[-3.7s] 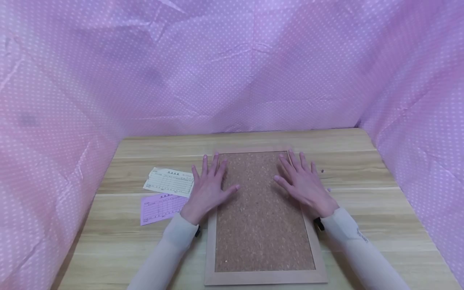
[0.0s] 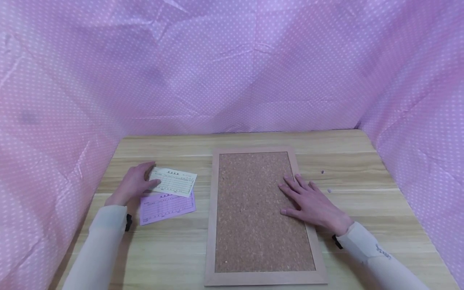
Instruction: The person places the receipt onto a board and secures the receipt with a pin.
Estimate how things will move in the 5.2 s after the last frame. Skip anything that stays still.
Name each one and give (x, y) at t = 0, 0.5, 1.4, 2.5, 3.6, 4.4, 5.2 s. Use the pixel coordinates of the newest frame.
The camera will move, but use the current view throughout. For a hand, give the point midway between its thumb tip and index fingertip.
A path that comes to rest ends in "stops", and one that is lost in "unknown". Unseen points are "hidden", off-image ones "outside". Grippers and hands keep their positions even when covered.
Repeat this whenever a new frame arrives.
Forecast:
cream paper receipt: (171, 182) (169, 183) (168, 177) (176, 175) (201, 178) (220, 183) (234, 185)
left hand: (152, 173) (153, 174) (150, 167) (158, 168) (180, 175) (199, 180) (212, 183)

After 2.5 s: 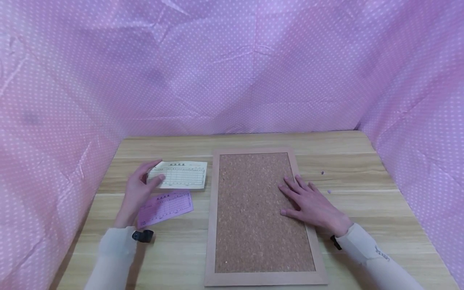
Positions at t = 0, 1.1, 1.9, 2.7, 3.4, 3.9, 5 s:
cream paper receipt: (177, 175) (200, 178) (219, 183) (233, 185) (240, 185) (243, 185) (250, 181)
left hand: (159, 169) (181, 175) (200, 181) (213, 183) (220, 183) (221, 182) (225, 177)
right hand: (280, 200) (277, 193) (275, 190) (271, 183) (269, 179) (269, 183) (277, 178)

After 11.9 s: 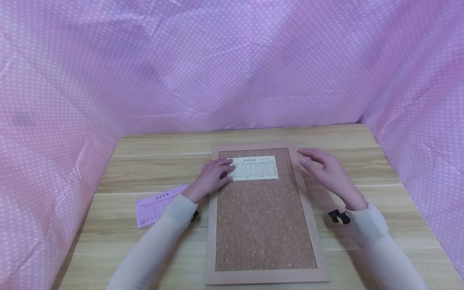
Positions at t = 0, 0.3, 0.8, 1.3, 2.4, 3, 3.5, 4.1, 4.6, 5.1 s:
right hand: (300, 156) (312, 157) (331, 162) (339, 168) (337, 181) (332, 186) (332, 189) (331, 189) (332, 190) (331, 186)

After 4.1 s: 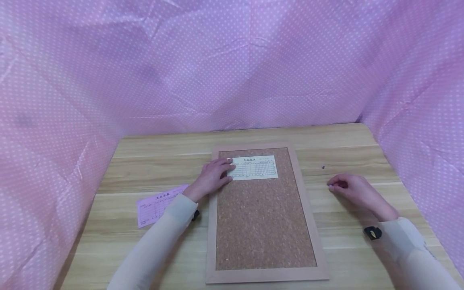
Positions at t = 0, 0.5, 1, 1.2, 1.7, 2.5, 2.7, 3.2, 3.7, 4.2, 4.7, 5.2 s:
light purple push pin: (329, 186) (329, 186) (328, 183) (327, 180) (325, 176) (311, 170) (306, 167) (299, 163) (289, 161) (278, 159) (271, 157) (267, 155)
right hand: (330, 188) (331, 189) (330, 184) (331, 182) (327, 177) (312, 170) (307, 168) (300, 163) (289, 162) (278, 159) (271, 156) (266, 155)

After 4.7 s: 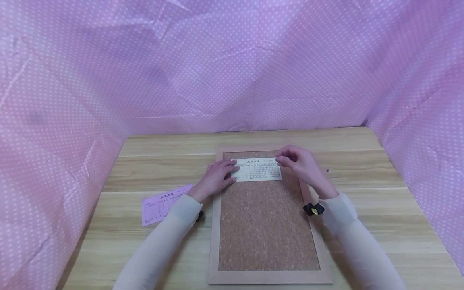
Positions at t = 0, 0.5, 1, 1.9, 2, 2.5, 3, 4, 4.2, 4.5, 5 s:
light purple push pin: (276, 159) (272, 157) (267, 156) (260, 154) (259, 154) (257, 155) (256, 157) stops
right hand: (276, 158) (271, 157) (266, 155) (260, 153) (259, 154) (257, 155) (255, 156) stops

